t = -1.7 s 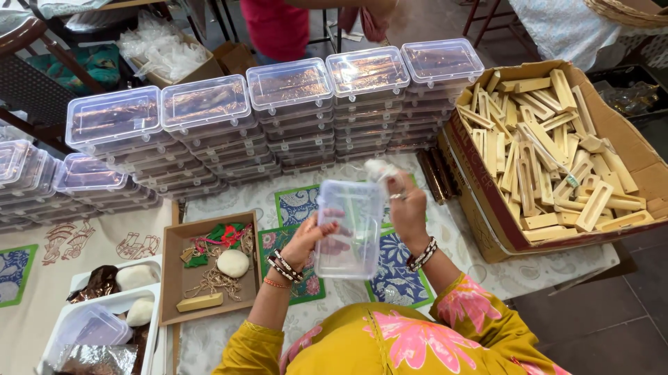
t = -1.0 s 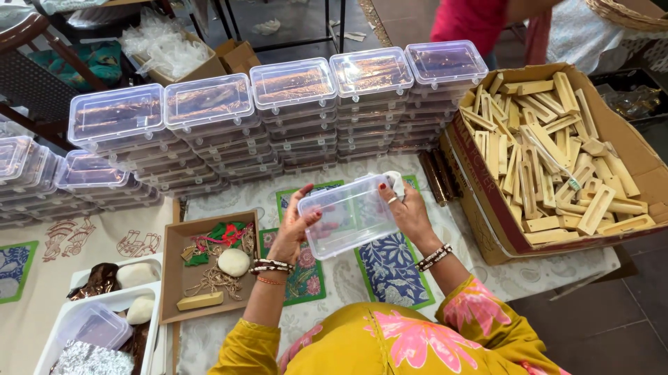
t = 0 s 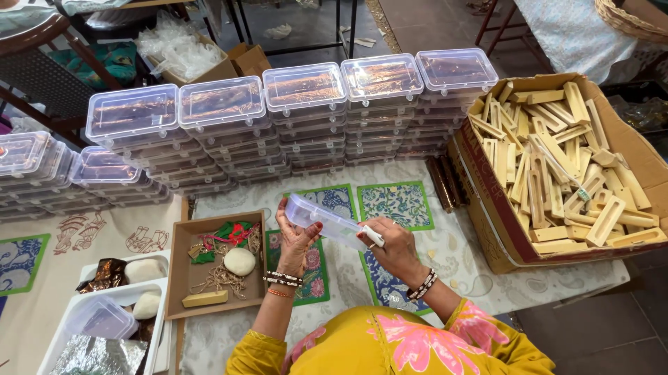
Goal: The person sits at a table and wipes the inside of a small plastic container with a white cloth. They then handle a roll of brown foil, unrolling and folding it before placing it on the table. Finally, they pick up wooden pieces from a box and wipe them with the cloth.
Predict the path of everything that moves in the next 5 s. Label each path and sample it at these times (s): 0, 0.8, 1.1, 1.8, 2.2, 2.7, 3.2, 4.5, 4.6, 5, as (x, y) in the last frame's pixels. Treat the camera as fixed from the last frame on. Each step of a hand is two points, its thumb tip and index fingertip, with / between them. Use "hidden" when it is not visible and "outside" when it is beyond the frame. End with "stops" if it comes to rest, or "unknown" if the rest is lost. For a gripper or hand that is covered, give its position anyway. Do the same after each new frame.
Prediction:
clear plastic container with hinged lid: (329, 222) (332, 228) (331, 230) (332, 231) (341, 221) (359, 234) (333, 243) (333, 252) (336, 253) (338, 256)
white cloth: (372, 235) (357, 235) (354, 241) (384, 222) (399, 220) (407, 211) (464, 198) (550, 236) stops
left hand: (319, 226)/(288, 198) (356, 243)/(307, 208) (355, 249)/(309, 213) (322, 237)/(293, 207) (326, 241)/(299, 197) (311, 229)/(314, 213) (317, 253)/(314, 224) (316, 265)/(311, 243) (317, 266)/(312, 244) (323, 267)/(315, 246)
right hand: (360, 234)/(363, 224) (344, 240)/(350, 226) (349, 242)/(347, 225) (372, 229)/(371, 216) (391, 221)/(384, 211) (399, 208)/(391, 210) (470, 190)/(483, 192) (486, 181)/(491, 180) (465, 183)/(468, 181) (446, 197)/(453, 191)

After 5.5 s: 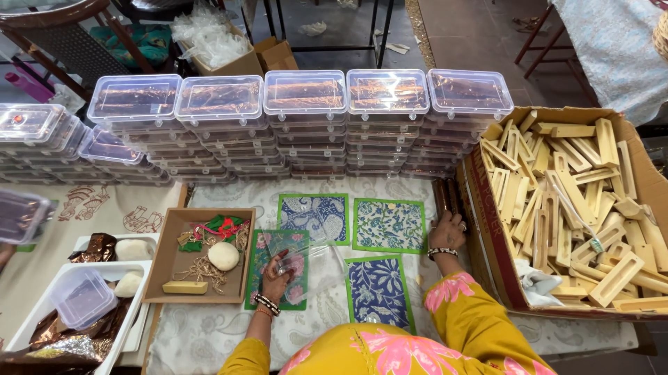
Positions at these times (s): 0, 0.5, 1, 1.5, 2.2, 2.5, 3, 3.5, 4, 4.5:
clear plastic container with hinged lid: (310, 265) (311, 265) (310, 266) (309, 265) (326, 250) (319, 260) stops
brown foil roll: (440, 198) (439, 199) (438, 204) (436, 207) (335, 227) (328, 252) (330, 265) (322, 261) (320, 261) (317, 269)
left hand: (293, 274)/(288, 251) (293, 274)/(288, 251) (292, 274)/(288, 251) (293, 272)/(289, 251) (307, 242)/(309, 228) (301, 255)/(288, 227) (307, 276)/(312, 257) (298, 269)/(304, 258) (296, 271)/(296, 251) (297, 282)/(285, 256)
right hand: (433, 223)/(446, 217) (437, 224)/(450, 217) (435, 228)/(449, 216) (431, 226)/(446, 219) (358, 243)/(351, 231) (348, 262)/(340, 255) (349, 258)/(340, 262) (337, 257)/(339, 256) (337, 270)/(334, 258) (342, 274)/(336, 268)

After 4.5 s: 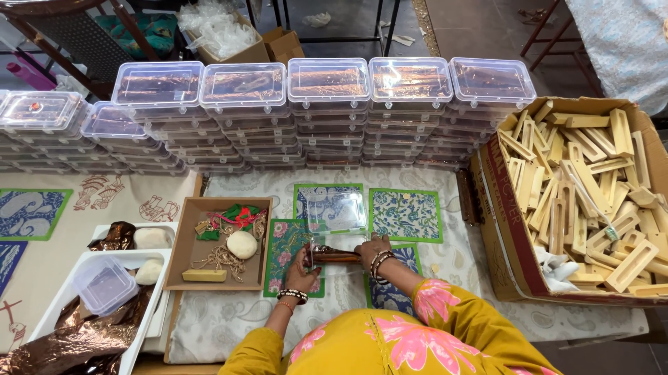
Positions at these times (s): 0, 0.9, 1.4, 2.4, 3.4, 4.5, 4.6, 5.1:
brown foil roll: (468, 198) (468, 198) (468, 183) (455, 198) (339, 231) (335, 242) stops
left hand: (320, 269)/(307, 243) (319, 272)/(317, 253) (324, 272)/(313, 248) (320, 269)/(309, 247) (318, 233)/(318, 214) (314, 247)/(309, 238) (314, 249)/(310, 241) (317, 251)/(314, 242)
right hand: (365, 259)/(358, 253) (431, 208)/(433, 197) (460, 215)/(467, 201) (453, 217)/(467, 207) (367, 238)/(356, 230) (357, 238)/(354, 232) (357, 240)/(355, 233) (361, 241)/(358, 234)

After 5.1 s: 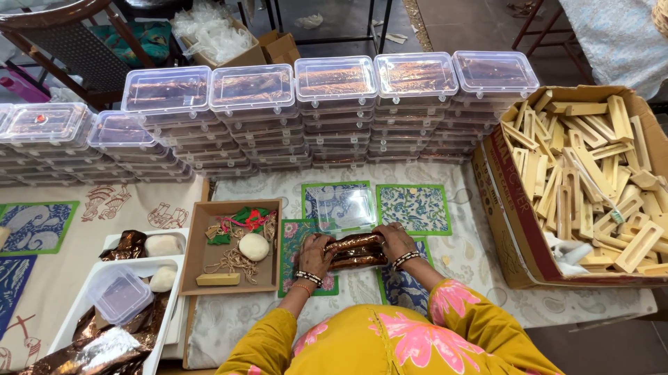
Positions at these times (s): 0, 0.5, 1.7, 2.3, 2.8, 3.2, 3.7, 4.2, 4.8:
clear plastic container with hinged lid: (353, 247) (353, 247) (354, 249) (355, 254) (357, 241) (358, 207) (333, 218) (366, 226) (368, 238)
white cloth: (567, 255) (567, 255) (567, 255) (567, 255) (567, 255) (567, 255) (558, 245) (471, 224) (384, 216)
brown foil roll: (357, 259) (357, 259) (357, 259) (356, 263) (356, 251) (359, 216) (335, 227) (367, 236) (369, 250)
brown foil roll: (354, 243) (357, 243) (355, 251) (354, 250) (356, 238) (356, 202) (331, 213) (365, 223) (366, 235)
left hand: (336, 248)/(332, 240) (339, 249)/(336, 241) (313, 221)/(317, 222) (333, 257)/(327, 239) (335, 249)/(328, 234) (335, 219)/(332, 209) (319, 227)/(311, 229) (349, 232)/(338, 228) (350, 242)/(343, 235)
right hand: (379, 237)/(375, 230) (382, 239)/(379, 232) (387, 215)/(385, 215) (382, 249)/(384, 238) (385, 238)/(387, 229) (415, 212)/(415, 200) (529, 231)/(544, 240) (487, 208)/(489, 214) (388, 215)/(389, 200)

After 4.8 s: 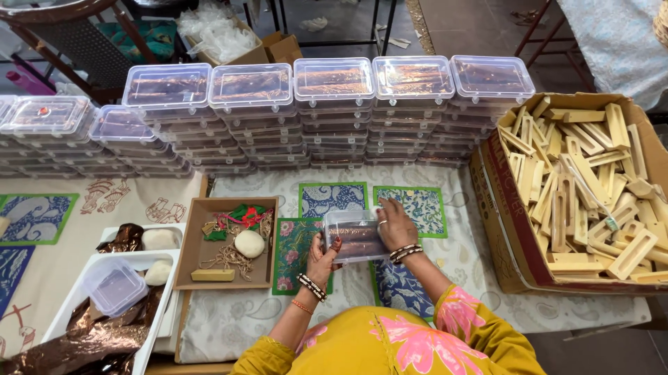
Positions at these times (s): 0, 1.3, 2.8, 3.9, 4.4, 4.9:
clear plastic container with hinged lid: (357, 236) (199, 111) (157, 85) (151, 80) stops
white cloth: (376, 216) (391, 255) (389, 256) (388, 255) (461, 209) (536, 195)
brown foil roll: (358, 249) (199, 126) (155, 95) (151, 88) stops
brown foil roll: (356, 233) (198, 110) (156, 83) (151, 77) stops
left hand: (339, 240)/(332, 233) (165, 123)/(154, 125) (106, 88)/(98, 93) (207, 299)/(196, 289) (320, 282)/(323, 267) (349, 285)/(345, 257)
right hand: (377, 214)/(379, 200) (388, 245)/(386, 251) (387, 250)/(388, 251) (385, 249)/(388, 247) (452, 203)/(457, 205) (523, 193)/(547, 193)

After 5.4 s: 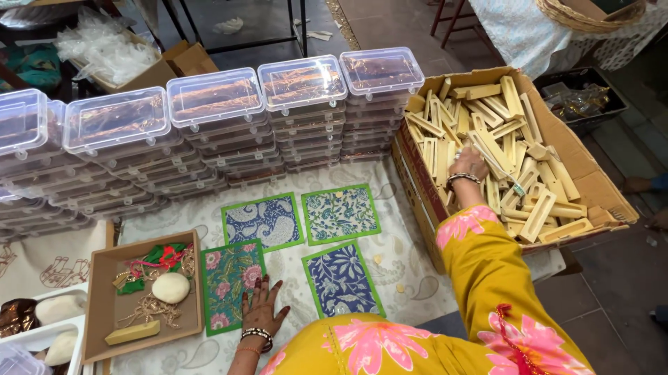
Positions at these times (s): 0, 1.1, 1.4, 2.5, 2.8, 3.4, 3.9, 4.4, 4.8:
white cloth: (462, 155) (481, 141) (379, 186) (305, 251) (239, 263) (253, 241) (288, 228) (218, 260) (264, 201)
slotted wooden piece: hidden hidden (349, 172) (226, 255) stops
slotted wooden piece: hidden hidden (364, 161) (275, 263) (280, 232) (283, 248) (281, 271) (259, 234) (261, 247)
left hand: (287, 308)/(279, 279) (290, 307)/(281, 280) (288, 307)/(277, 279) (263, 277)/(259, 270) (276, 261)/(281, 264) (271, 267)/(274, 262) (280, 280)/(266, 261) (230, 253)/(257, 256) (241, 254)/(263, 270)
right hand: (461, 157)/(468, 154) (465, 151)/(488, 146) (369, 194)/(385, 175) (318, 264)/(307, 248) (256, 279)/(248, 262) (268, 261)/(262, 249) (303, 225)/(301, 220) (243, 277)/(234, 266) (278, 209)/(271, 203)

